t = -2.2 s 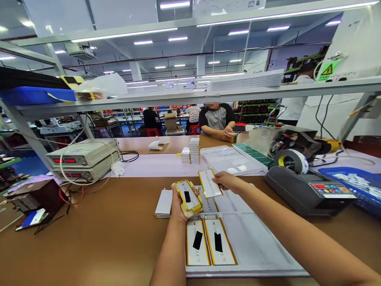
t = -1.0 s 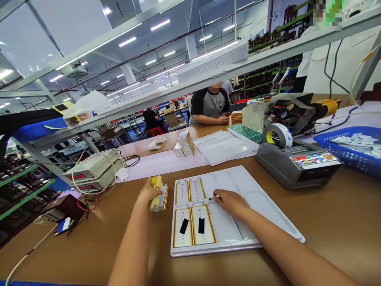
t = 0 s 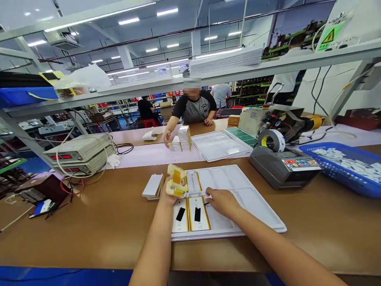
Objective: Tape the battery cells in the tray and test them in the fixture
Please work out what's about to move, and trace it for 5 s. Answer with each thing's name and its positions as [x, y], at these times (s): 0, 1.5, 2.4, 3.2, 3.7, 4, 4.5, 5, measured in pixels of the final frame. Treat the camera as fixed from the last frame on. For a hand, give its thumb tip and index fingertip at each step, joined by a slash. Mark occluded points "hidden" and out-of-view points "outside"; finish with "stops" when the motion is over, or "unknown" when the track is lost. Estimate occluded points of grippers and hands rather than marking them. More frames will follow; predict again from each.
yellow plastic test fixture: [176, 181] [175, 192] [173, 193] [168, 190] stops
black tweezers: [207, 203] [200, 179] hidden [207, 185] stops
battery cell with black tape: [198, 213] [174, 182] [170, 183] [169, 187] hidden hidden hidden hidden
silver battery cell with yellow edges: [193, 182] [193, 182] [179, 172] [167, 178] [169, 179] stops
left hand: [172, 173]/[177, 173] [159, 176]/[175, 172] [158, 176]/[173, 172] [163, 175]/[167, 169] [170, 178]/[170, 170] [171, 179]/[172, 171] stops
right hand: [208, 198]/[207, 194] [201, 175]/[202, 175] [182, 169]/[180, 172] [207, 179]/[210, 184] [206, 183]/[208, 186] stops

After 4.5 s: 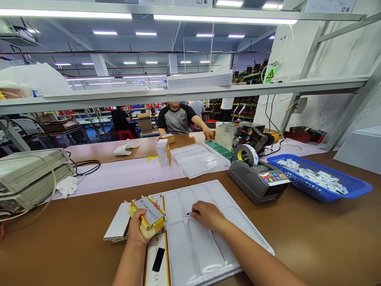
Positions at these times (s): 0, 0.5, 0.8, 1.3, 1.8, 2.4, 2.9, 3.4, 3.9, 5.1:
black tweezers: [190, 213] [192, 212] [193, 209] [187, 221] [180, 234] [182, 237] stops

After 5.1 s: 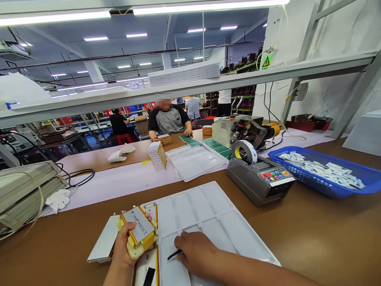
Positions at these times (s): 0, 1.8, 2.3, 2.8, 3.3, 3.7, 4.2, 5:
yellow plastic test fixture: [138, 243] [104, 227] [113, 232] [110, 218] [145, 233] [142, 230] [136, 229] [137, 241]
black tweezers: [174, 254] [176, 260] [177, 260] [175, 261] [186, 260] [173, 264] [172, 271] hidden
silver battery cell with yellow edges: [138, 225] [112, 241] hidden hidden hidden hidden hidden hidden
battery cell with black tape: [148, 272] [148, 272] [148, 272] [148, 272] [148, 272] [148, 272] [148, 272] [146, 221]
left hand: [140, 226]/[143, 209] [115, 227]/[102, 208] [121, 235]/[108, 217] [120, 222]/[110, 210] [141, 222]/[150, 220] [133, 220]/[144, 218] [127, 222]/[135, 219] [128, 223]/[142, 211]
right hand: [179, 258]/[178, 249] [184, 259]/[180, 257] [184, 258]/[180, 256] [184, 259]/[177, 251] [192, 259]/[189, 256] [174, 254]/[182, 260] [168, 265]/[176, 273] [149, 210]/[155, 213]

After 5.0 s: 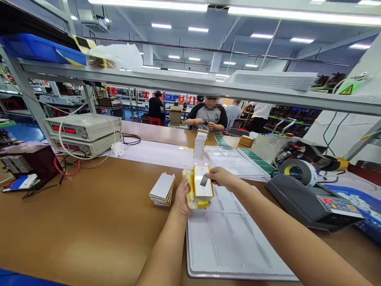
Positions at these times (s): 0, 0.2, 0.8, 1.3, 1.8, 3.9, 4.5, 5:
yellow plastic test fixture: [192, 192] [193, 196] [188, 187] [190, 189] [189, 193] [173, 172] [202, 175] [178, 174]
black tweezers: hidden hidden [203, 191] [210, 184] [218, 176] [238, 208] [253, 204] [256, 183]
white plastic compartment tray: [232, 221] [232, 221] [232, 221] [232, 221] [232, 221] [232, 221] [232, 221] [237, 196]
battery cell with black tape: [203, 181] [195, 184] [191, 186] [193, 180] [192, 191] [168, 181] [161, 177] [161, 177]
silver battery cell with yellow edges: [199, 192] [199, 192] [199, 192] [212, 166] [194, 180] hidden hidden hidden
left hand: [188, 177]/[198, 174] [183, 174]/[196, 172] [187, 170]/[189, 174] [185, 169]/[193, 169] [176, 173]/[192, 168] [179, 178]/[170, 169] [199, 169]/[203, 167] [170, 170]/[181, 162]
right hand: [203, 175]/[207, 180] [205, 174]/[212, 180] [206, 187]/[206, 189] [212, 166]/[211, 169] [220, 170]/[223, 179] [243, 205]/[241, 204] [260, 208]/[256, 206] [264, 182]/[262, 184]

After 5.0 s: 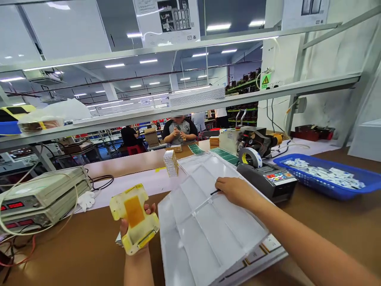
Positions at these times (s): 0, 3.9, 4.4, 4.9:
yellow plastic test fixture: [135, 218] hidden hidden [180, 216]
black tweezers: [215, 191] hidden [190, 103] [218, 126]
white plastic compartment tray: [205, 211] hidden [195, 91] [195, 91]

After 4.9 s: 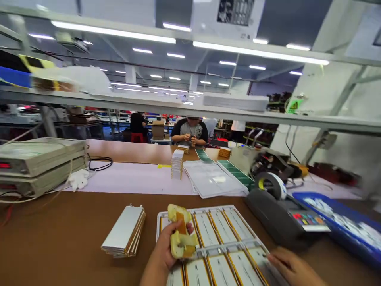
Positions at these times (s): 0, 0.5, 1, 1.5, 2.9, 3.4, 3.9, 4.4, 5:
yellow plastic test fixture: [181, 231] [182, 224] [181, 222] [180, 221] [181, 224] stops
black tweezers: [254, 139] [284, 181] [321, 230] [336, 229] [306, 254] [284, 252] [265, 251] [247, 249] [330, 228]
small white tape piece: hidden hidden hidden hidden hidden [319, 233] [317, 230] [290, 246] [264, 262]
left hand: [181, 221]/[184, 222] [180, 210]/[188, 211] [179, 210]/[186, 208] [180, 210]/[186, 209] [182, 212]/[188, 212] stops

